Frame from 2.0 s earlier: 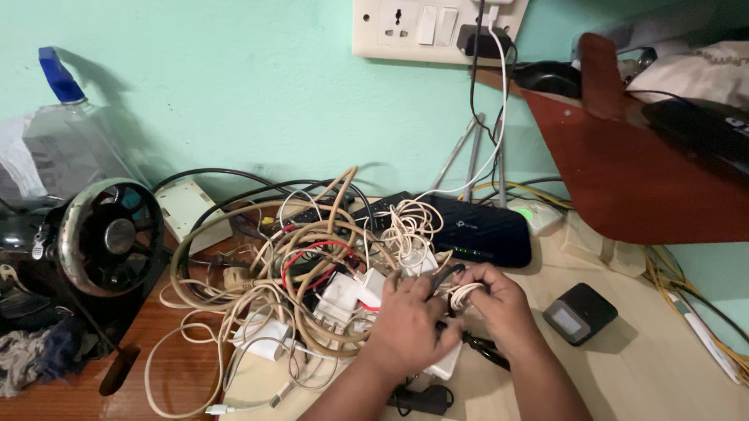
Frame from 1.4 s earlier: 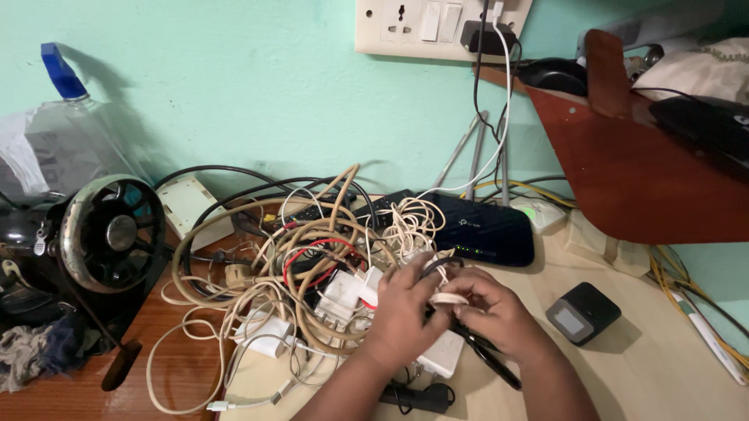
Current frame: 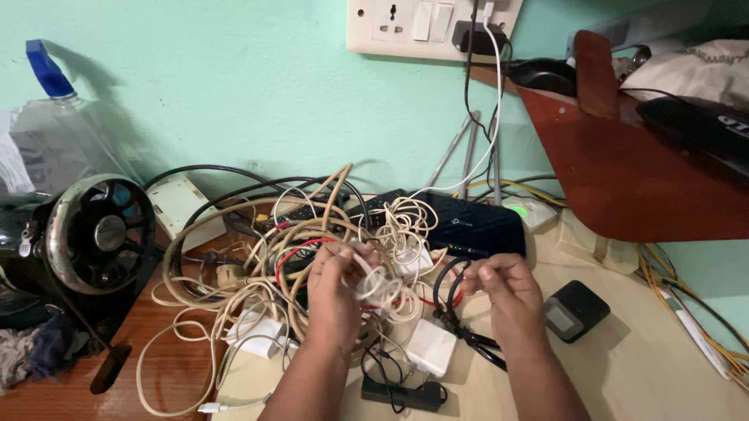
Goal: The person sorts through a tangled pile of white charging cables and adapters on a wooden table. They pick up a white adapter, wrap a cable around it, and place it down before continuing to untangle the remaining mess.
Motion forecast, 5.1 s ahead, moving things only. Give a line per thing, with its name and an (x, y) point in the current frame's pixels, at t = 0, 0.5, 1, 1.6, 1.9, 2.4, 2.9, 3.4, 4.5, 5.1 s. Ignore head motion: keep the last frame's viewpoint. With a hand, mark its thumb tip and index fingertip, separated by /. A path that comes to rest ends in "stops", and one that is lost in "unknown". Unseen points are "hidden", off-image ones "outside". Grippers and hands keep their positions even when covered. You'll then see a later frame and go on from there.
small coiled white cable: (384, 290) (429, 304) hidden hidden hidden hidden hidden (380, 358) stops
black cube with grey display: (576, 311) (576, 311) (576, 311) (575, 316) (582, 317) (652, 329) (656, 333) (658, 344) stops
left hand: (344, 254)/(352, 254) (428, 333)/(425, 298) (416, 302)/(411, 273) (432, 307)/(412, 266) (431, 306)/(410, 266) (429, 304)/(408, 262) (428, 304)/(407, 261) (400, 278)/(372, 234) (342, 266)/(345, 226) (408, 289)/(402, 262)
right hand: (486, 271)/(485, 267) (451, 307)/(450, 291) (425, 361)/(427, 316) (566, 319)/(611, 277) (581, 313)/(603, 288) (681, 316)/(672, 323) (692, 323)/(708, 320) (440, 318)/(440, 286) (385, 299)/(389, 275) (377, 302)/(378, 283)

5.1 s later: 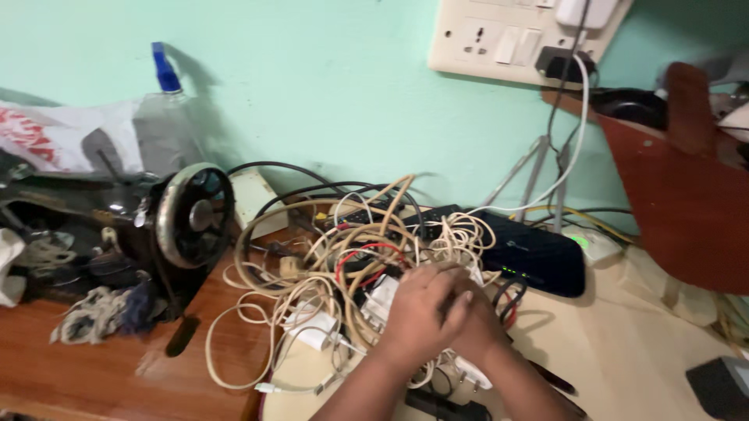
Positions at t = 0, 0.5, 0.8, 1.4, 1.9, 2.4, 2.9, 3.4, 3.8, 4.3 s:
white charger with worn cable: (447, 287) (464, 276) (490, 268) (505, 268) (510, 267) (495, 308) (554, 323) (563, 311) (553, 306) (515, 332)
left hand: (467, 297)/(463, 271) (439, 281)/(440, 251) (411, 262)/(411, 235) (434, 276)/(433, 255) (415, 263)/(414, 232) (397, 263)/(398, 243) (390, 260)/(391, 239) (396, 277)/(395, 253) (358, 290)/(361, 269) (350, 270)/(350, 262)
right hand: (428, 308)/(430, 291) (457, 291)/(476, 260) (480, 284)/(502, 255) (494, 282)/(517, 256) (496, 282)/(521, 256) (497, 325)/(494, 276) (549, 337)/(544, 289) (559, 324)/(566, 280) (545, 315)/(553, 280) (505, 337)/(507, 298)

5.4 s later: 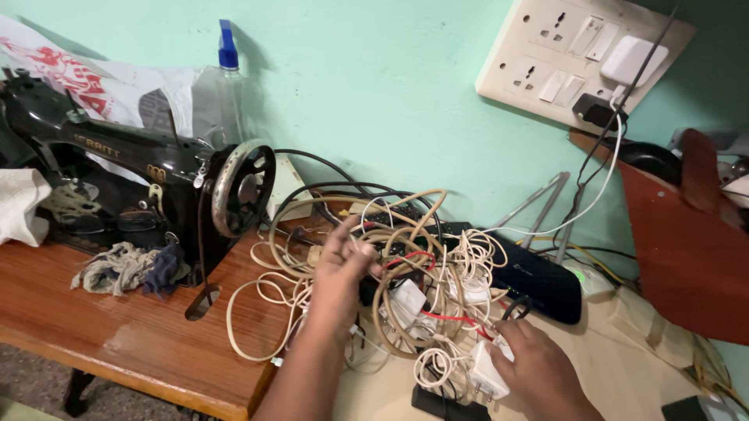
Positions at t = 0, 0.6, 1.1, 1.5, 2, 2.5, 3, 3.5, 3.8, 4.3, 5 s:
white charger with worn cable: (503, 349) (494, 350) (531, 364) stops
left hand: (369, 248)/(356, 219) (407, 276)/(415, 267) (421, 296)/(431, 288) (430, 330)/(436, 321) (396, 260)/(393, 246) (356, 250)/(345, 238) (404, 276)/(416, 267) (440, 354)/(462, 350) (452, 364)/(465, 367) (403, 402)/(401, 391) (394, 273)/(404, 255)
right hand: (491, 347)/(498, 326) (480, 347)/(489, 329) (473, 300)/(467, 275) (384, 252)/(382, 246) (427, 229)/(420, 232) (408, 337)/(409, 328) (446, 303)/(437, 298) (460, 299)/(452, 289) (445, 302)/(444, 286) (458, 247)/(458, 245) (491, 235)/(493, 231)

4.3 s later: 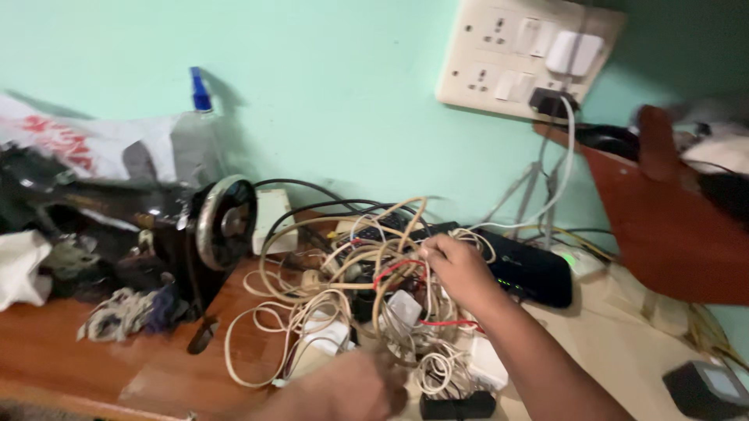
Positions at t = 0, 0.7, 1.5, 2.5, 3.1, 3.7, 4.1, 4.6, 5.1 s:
left hand: (386, 408)/(383, 397) (365, 285)/(373, 266) (396, 227)/(389, 220) (387, 235)/(383, 237) (490, 234)/(491, 230) (424, 217)/(417, 213) (507, 240)/(507, 234) (430, 255)/(417, 252) (421, 210)/(423, 220)
right hand: (422, 251)/(424, 249) (450, 235)/(453, 231) (443, 249)/(451, 221) (551, 215)/(550, 210) (507, 243)/(505, 231) (545, 244)/(545, 240) (515, 256)/(524, 226) (553, 244)/(540, 234) (531, 285)/(544, 248)

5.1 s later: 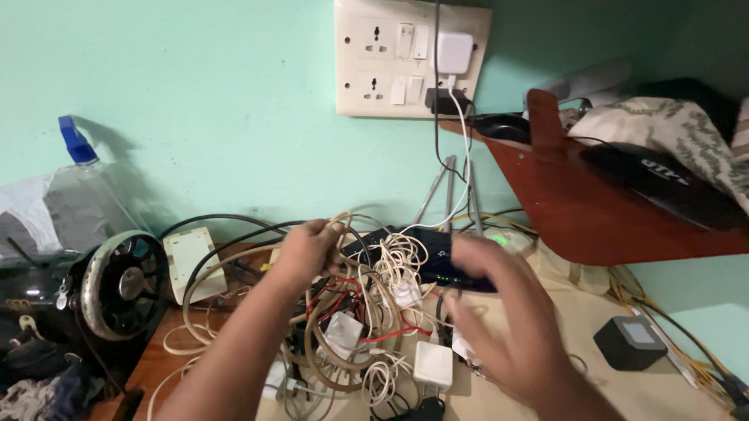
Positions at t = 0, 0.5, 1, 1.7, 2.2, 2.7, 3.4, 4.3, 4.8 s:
white charger with worn cable: (463, 345) (463, 345) (461, 340) (467, 332) (489, 301) (500, 270) (478, 315) (558, 279) (549, 305)
left hand: (338, 226)/(345, 235) (353, 233)/(357, 244) (329, 225)/(338, 233) (339, 251)/(334, 234) (458, 332)/(451, 269) (504, 364)/(505, 367) (444, 303)/(438, 308) (311, 245)/(318, 231) (239, 234)/(237, 225)
right hand: (445, 288)/(449, 249) (423, 333)/(421, 297) (467, 349)/(472, 318) (481, 356)/(464, 329) (511, 323)/(504, 283) (524, 293)/(524, 257) (497, 323)/(486, 295) (580, 290)/(574, 262) (568, 316)/(563, 288)

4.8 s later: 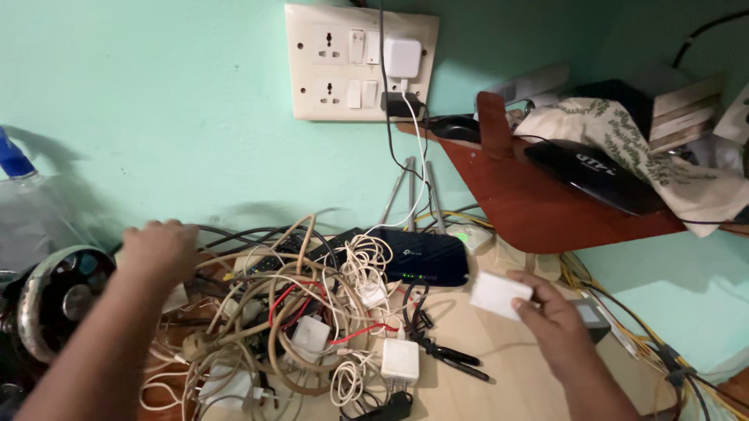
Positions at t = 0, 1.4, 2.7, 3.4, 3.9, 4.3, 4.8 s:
white charger with worn cable: (501, 296) (396, 323) (382, 324) (387, 337) (385, 340) (396, 339) (370, 303)
left hand: (190, 245)/(188, 236) (391, 319)/(401, 307) (385, 333)/(376, 314) (404, 364)/(401, 320) (375, 352)/(376, 316) (384, 349)/(388, 320) (365, 315)/(358, 288)
right hand: (516, 305)/(512, 279) (437, 317)/(421, 307) (427, 314)/(424, 308) (401, 314)/(402, 308) (417, 305)/(410, 309) (413, 306)/(404, 303) (390, 337)/(381, 334)

